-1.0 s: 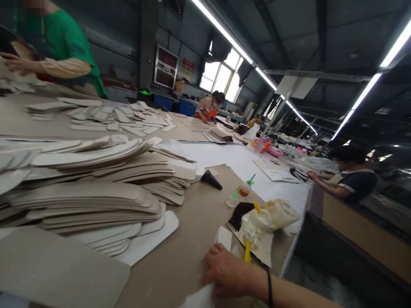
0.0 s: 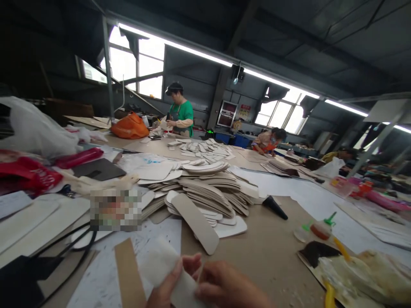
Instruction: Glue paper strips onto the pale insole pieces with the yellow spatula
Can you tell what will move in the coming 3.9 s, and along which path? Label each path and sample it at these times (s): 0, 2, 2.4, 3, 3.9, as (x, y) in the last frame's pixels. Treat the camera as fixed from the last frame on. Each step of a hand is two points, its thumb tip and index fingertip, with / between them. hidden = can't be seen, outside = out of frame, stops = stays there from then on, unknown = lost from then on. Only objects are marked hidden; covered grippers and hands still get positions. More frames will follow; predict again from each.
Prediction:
bunch of white paper strips: (170, 274) hidden hidden (190, 257) (191, 251)
stack of pale insole pieces: (205, 195) (210, 194) (212, 196) (212, 264) (230, 275)
right hand: (197, 290)/(199, 289) (211, 195)/(207, 188) (228, 208)/(221, 199) (236, 280)/(228, 258) (251, 259)/(253, 256)

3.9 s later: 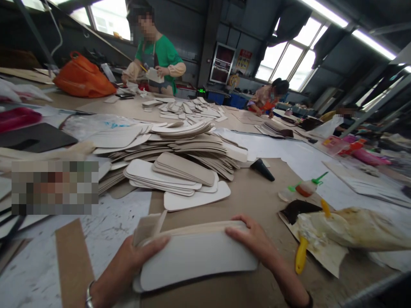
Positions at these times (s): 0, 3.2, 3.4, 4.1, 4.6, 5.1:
yellow glue spatula: (301, 252) (407, 261) (357, 271) (239, 298) outside outside
bunch of white paper strips: (148, 233) hidden (175, 260) (172, 280) stops
stack of pale insole pieces: (196, 255) (228, 266) stops
right hand: (227, 229)/(231, 223) (396, 251)/(401, 255) (350, 259)/(336, 251) (254, 283)/(253, 273) outside/(235, 302) outside/(242, 303)

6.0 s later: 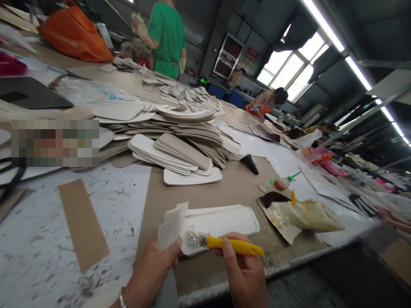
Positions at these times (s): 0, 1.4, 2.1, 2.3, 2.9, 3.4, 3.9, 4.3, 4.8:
yellow glue spatula: (226, 245) (222, 254) (273, 232) (272, 229) (264, 253) (219, 263) (246, 274) (237, 252) (201, 225)
bunch of white paper strips: (171, 233) hidden hidden hidden (160, 231) (179, 256) (171, 276) (161, 240) (168, 227)
white paper strip: hidden hidden hidden hidden hidden (206, 238) (215, 279) (222, 257) (238, 264)
right hand: (233, 241)/(230, 236) (229, 256)/(224, 251) (274, 232)/(271, 227) (271, 229)/(266, 223) (279, 242)/(259, 242) (196, 248)/(198, 248) (237, 239)/(227, 242) (221, 253)/(227, 260) (194, 234)/(198, 236)

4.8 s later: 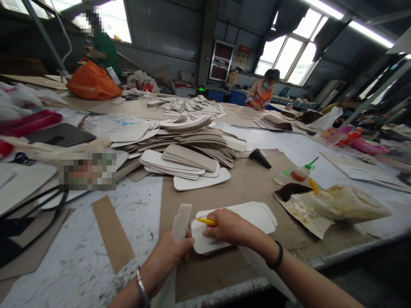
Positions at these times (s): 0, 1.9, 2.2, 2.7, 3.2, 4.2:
yellow glue spatula: (212, 223) (261, 214) (259, 214) (276, 206) (273, 214) (272, 231)
bunch of white paper strips: (180, 227) (186, 220) (187, 223) (185, 224) (173, 228) (142, 238)
white paper strip: (254, 259) (224, 226) (226, 227) (228, 231) (221, 232) (211, 229)
pale insole piece: (236, 222) (244, 229) (235, 229) (239, 233) (225, 235) (207, 233)
left hand: (196, 239)/(192, 243) (206, 235)/(191, 245) (207, 238)/(195, 245) (205, 239)/(189, 251) unknown
right hand: (206, 232)/(211, 235) (259, 217)/(257, 215) (258, 216)/(257, 216) (272, 209)/(274, 210) (269, 214)/(266, 217) (251, 219)/(262, 234)

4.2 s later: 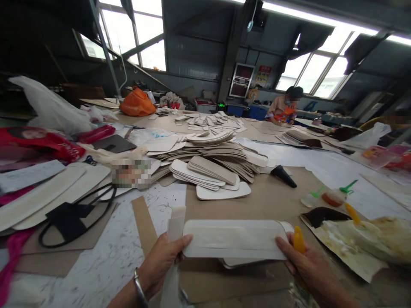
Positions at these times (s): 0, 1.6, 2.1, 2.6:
yellow glue spatula: (299, 252) (299, 275) (314, 239) (277, 240)
bunch of white paper strips: (175, 235) hidden (181, 220) (182, 237)
white paper strip: (234, 239) (227, 249) (220, 209) (212, 217)
pale insole piece: (234, 239) (227, 249) (220, 209) (212, 217)
right hand: (275, 236)/(288, 255) (285, 248)/(284, 263) (316, 211)/(294, 219) (272, 229)/(269, 237)

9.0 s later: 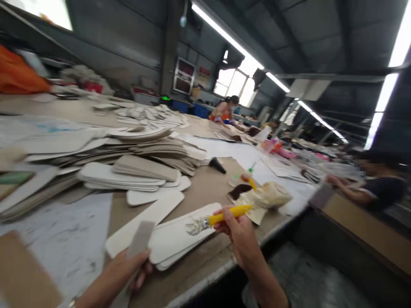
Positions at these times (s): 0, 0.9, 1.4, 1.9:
yellow glue spatula: (220, 217) (192, 227) (223, 214) (226, 214)
right hand: (222, 207)/(217, 212) (187, 222)/(188, 225) (219, 213)/(220, 214) (222, 213)/(221, 213)

